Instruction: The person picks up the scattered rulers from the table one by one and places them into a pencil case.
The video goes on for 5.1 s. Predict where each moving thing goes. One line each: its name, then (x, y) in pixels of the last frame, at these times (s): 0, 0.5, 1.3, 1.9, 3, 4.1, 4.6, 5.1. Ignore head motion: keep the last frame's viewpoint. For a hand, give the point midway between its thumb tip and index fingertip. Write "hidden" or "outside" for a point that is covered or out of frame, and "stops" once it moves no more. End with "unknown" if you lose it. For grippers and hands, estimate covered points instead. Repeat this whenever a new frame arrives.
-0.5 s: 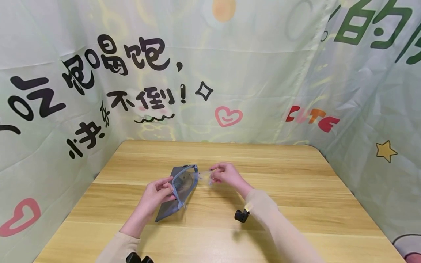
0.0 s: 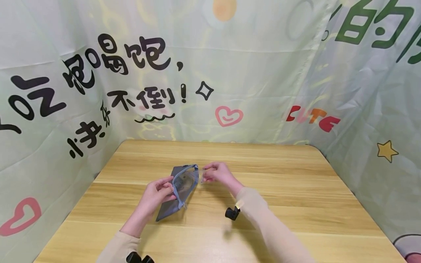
blue mesh pencil case: (179, 191) (179, 192) (178, 192) (179, 192) (178, 192) (183, 189) (189, 183) (193, 185)
clear plastic triangle ruler: (198, 177) (191, 178) (187, 180) (186, 181) (185, 183) hidden hidden hidden
left hand: (176, 184) (175, 184) (175, 184) (176, 184) (176, 184) (184, 181) (193, 178) (199, 183)
right hand: (206, 173) (201, 173) (197, 177) (194, 181) (194, 182) (216, 182) (225, 183) (234, 183)

